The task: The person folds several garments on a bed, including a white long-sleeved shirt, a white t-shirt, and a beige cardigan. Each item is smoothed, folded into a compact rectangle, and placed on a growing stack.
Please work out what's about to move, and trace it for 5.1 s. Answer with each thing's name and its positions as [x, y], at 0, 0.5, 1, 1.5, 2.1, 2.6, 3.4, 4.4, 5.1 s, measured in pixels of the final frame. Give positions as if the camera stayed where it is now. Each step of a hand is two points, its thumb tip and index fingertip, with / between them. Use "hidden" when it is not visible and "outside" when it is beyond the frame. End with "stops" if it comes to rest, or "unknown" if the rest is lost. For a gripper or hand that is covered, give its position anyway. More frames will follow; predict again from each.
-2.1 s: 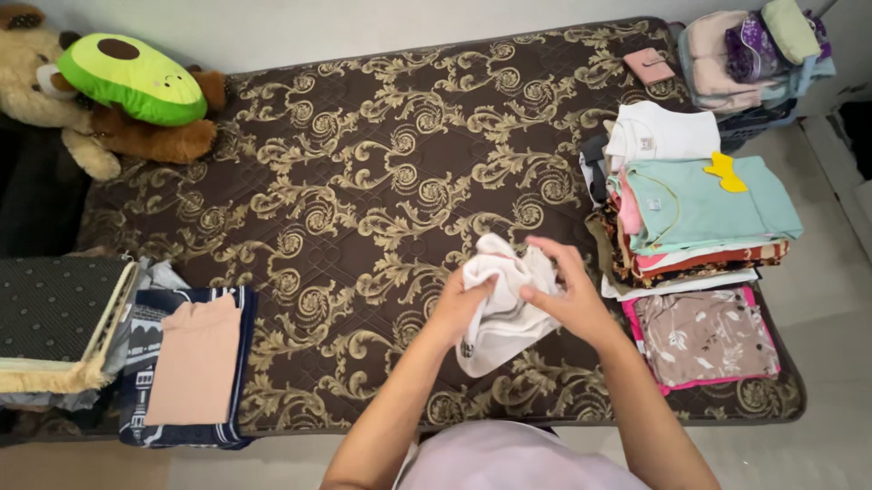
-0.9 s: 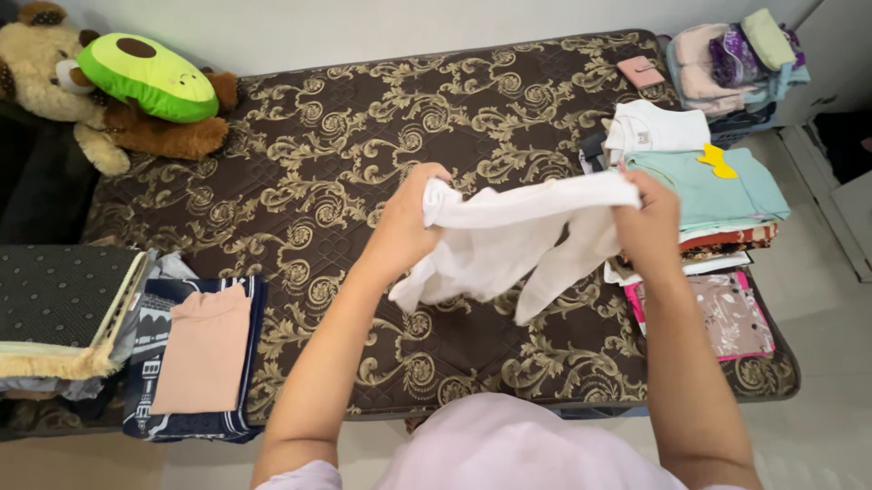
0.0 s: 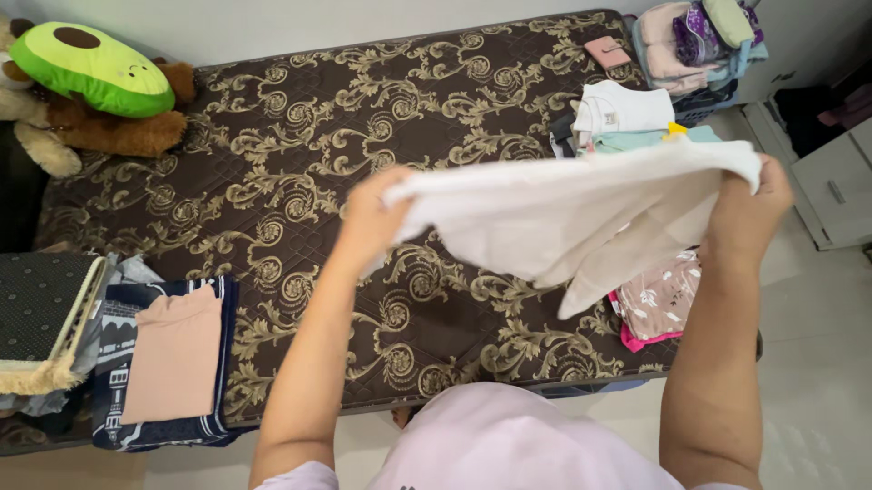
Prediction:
white long-sleeved shirt: [572, 211] [550, 260] [448, 320] [446, 324] [422, 320] [422, 333] [428, 342] [434, 313] [431, 308]
left hand: [415, 195]/[421, 179] [458, 299]/[452, 313] [384, 373]/[387, 380] [355, 400]/[361, 404] [355, 424]/[357, 413] [343, 411]/[344, 398] [329, 372]/[319, 366] [360, 256]/[361, 260] [345, 241]/[351, 242]
right hand: [729, 159]/[724, 159] [611, 122]/[618, 96] [437, 239]/[439, 227] [358, 330]/[354, 315] [516, 351]/[521, 353] [538, 358]/[539, 365] [513, 362]/[527, 349] [453, 216]/[460, 200] [500, 243]/[504, 241]

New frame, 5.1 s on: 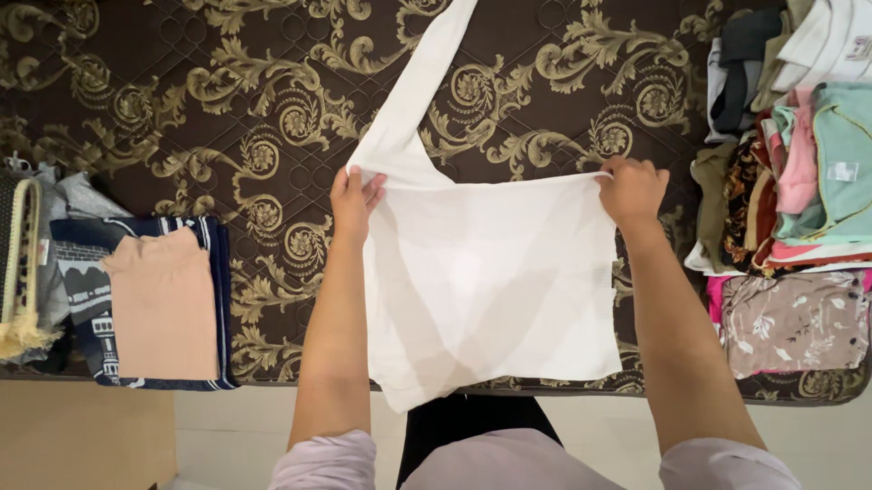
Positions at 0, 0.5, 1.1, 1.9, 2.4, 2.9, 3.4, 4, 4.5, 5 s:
white long-sleeved shirt: [488, 283] [492, 316] [488, 320] [453, 348] [472, 329] [481, 331] [482, 324] [481, 307] [490, 312] [490, 312]
left hand: [354, 168]/[363, 164] [354, 274]/[364, 265] [372, 300]/[374, 296] [369, 324]/[374, 313] [364, 327]/[369, 318] [368, 326]/[377, 320] [377, 291]/[380, 285] [384, 246]/[384, 240] [467, 318]/[476, 277] [441, 335]/[438, 299]
right hand: [600, 178]/[606, 175] [611, 262]/[612, 252] [599, 298]/[599, 285] [394, 278]/[394, 275] [520, 212]/[520, 206] [550, 404]/[556, 395] [593, 302]/[590, 287] [598, 266]/[602, 258] [541, 288]/[555, 256] [584, 320]/[608, 298]

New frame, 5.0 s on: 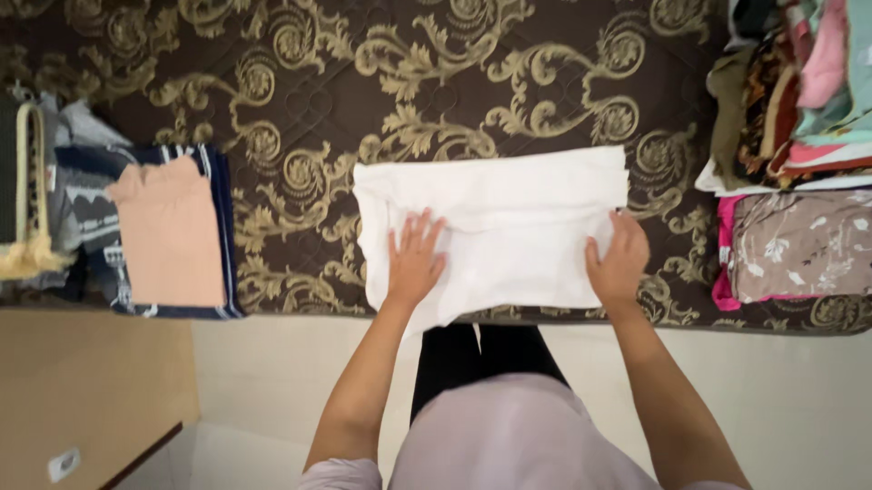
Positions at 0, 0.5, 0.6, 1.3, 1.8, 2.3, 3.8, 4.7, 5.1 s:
white long-sleeved shirt: [493, 231] [497, 244] [496, 246] [498, 270] [498, 272] [492, 260] [490, 253] [495, 248] [496, 247]
left hand: [442, 258]/[439, 219] [411, 316]/[388, 319] [415, 322]/[393, 323] [402, 345]/[397, 347] [428, 380]/[425, 370] [379, 301]/[388, 298] [404, 279]/[415, 272] [397, 279]/[405, 272] [421, 287]/[411, 276]
right hand: [589, 238]/[614, 212] [604, 291]/[628, 302] [605, 297]/[627, 306] [624, 308]/[636, 308] [638, 306]/[650, 309] [649, 268]/[648, 272] [520, 279]/[521, 255] [653, 256]/[655, 246] [605, 246]/[609, 260]

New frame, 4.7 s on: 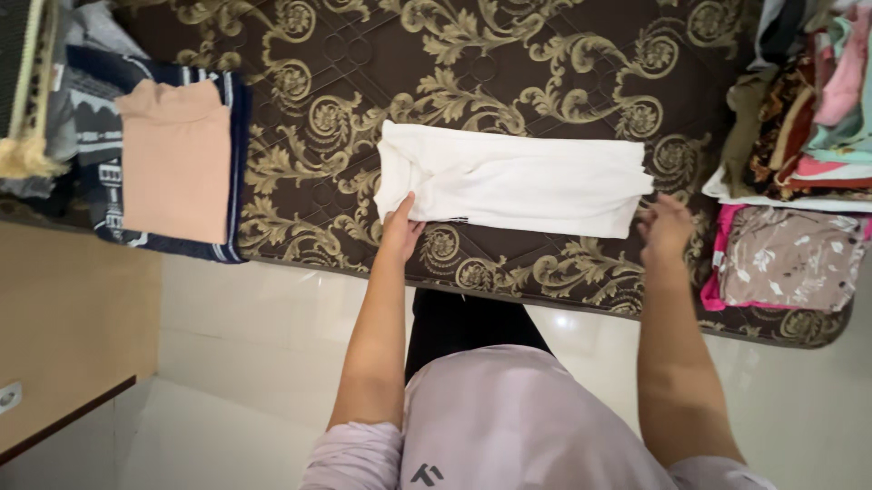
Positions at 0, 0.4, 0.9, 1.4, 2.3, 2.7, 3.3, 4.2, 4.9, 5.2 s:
white long-sleeved shirt: [511, 181] [514, 177] [517, 176] [517, 173] [528, 163] [519, 166] [527, 166] [536, 161] [539, 158] [538, 154]
left hand: [410, 194]/[415, 194] [436, 203]/[424, 195] [425, 186]/[429, 189] [423, 189]/[424, 184] [448, 198]/[444, 189] [450, 197]/[448, 188] [420, 193]/[424, 203] [424, 190]/[416, 182] [450, 177]/[440, 160] [437, 174]/[441, 166]
right hand: [659, 204]/[662, 196] [615, 193]/[614, 210] [632, 174]/[631, 171] [645, 217]/[680, 208] [492, 174]/[502, 165] [494, 145]/[500, 126] [594, 177]/[605, 158] [635, 214]/[652, 212] [618, 191]/[620, 162] [629, 194]/[626, 184]

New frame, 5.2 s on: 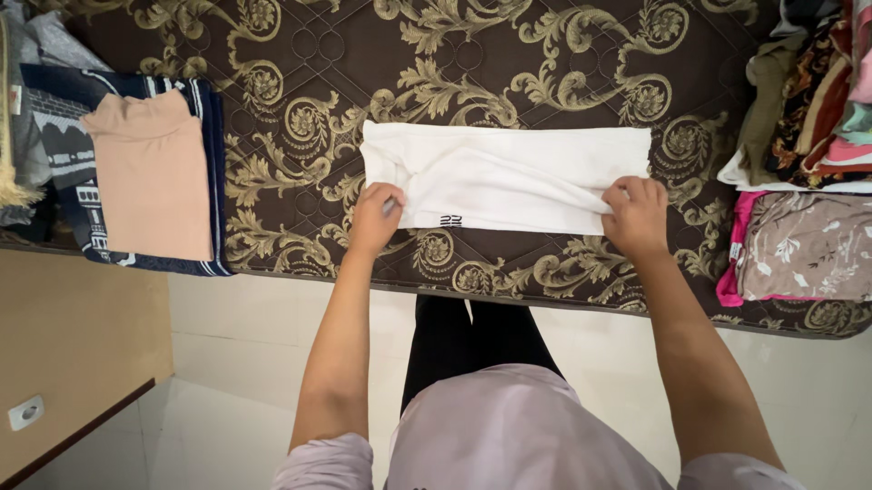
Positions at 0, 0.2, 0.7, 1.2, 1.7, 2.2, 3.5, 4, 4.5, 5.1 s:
left hand: [400, 206]/[402, 198] [410, 209]/[399, 186] [405, 199]/[402, 189] [399, 233]/[389, 214] [392, 236]/[384, 217] [399, 219]/[389, 210] [453, 167]/[453, 146] [492, 237]/[494, 227] [479, 238]/[487, 229] [525, 214]/[509, 162]
right hand: [610, 212]/[606, 202] [610, 215]/[603, 207] [609, 202]/[624, 189] [631, 223]/[633, 222] [630, 223]/[639, 216] [629, 218]/[638, 228] [634, 198]/[653, 192] [606, 238]/[615, 234] [576, 246]/[580, 243] [605, 189]/[625, 191]

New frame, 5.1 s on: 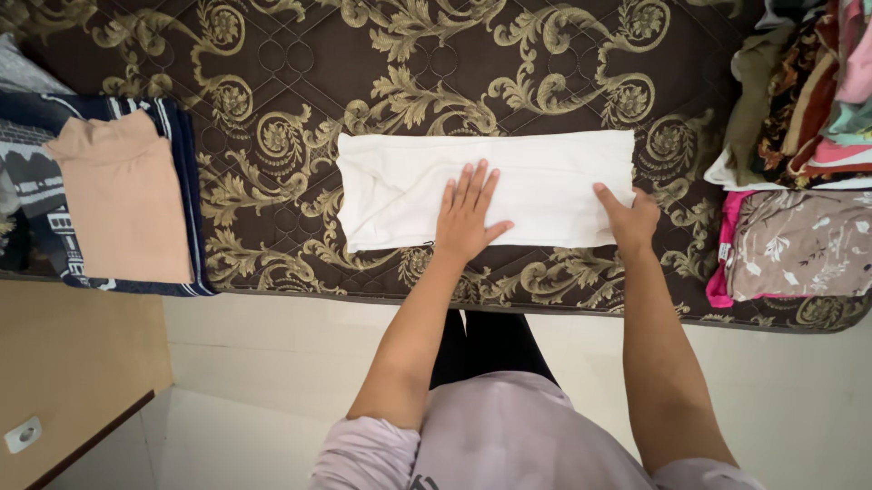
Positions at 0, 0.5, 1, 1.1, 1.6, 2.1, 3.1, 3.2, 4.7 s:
white long-sleeved shirt: [490, 189] [490, 194] [437, 199] [425, 205] [422, 204] [424, 195] [427, 198] [430, 198] [489, 158]
left hand: [514, 223]/[494, 170] [515, 243]/[504, 175] [448, 230]/[449, 198] [393, 218]/[417, 203] [407, 222]/[376, 195] [357, 191]/[348, 163] [351, 141]/[359, 129] [355, 150]/[349, 131] [406, 151]/[450, 175]
right hand: [599, 189]/[621, 190] [603, 188]/[606, 170] [466, 214]/[478, 188] [414, 241]/[422, 212] [477, 231]/[484, 206] [439, 215]/[468, 171] [433, 221]/[459, 174] [425, 220]/[456, 173] [479, 244]/[452, 218]

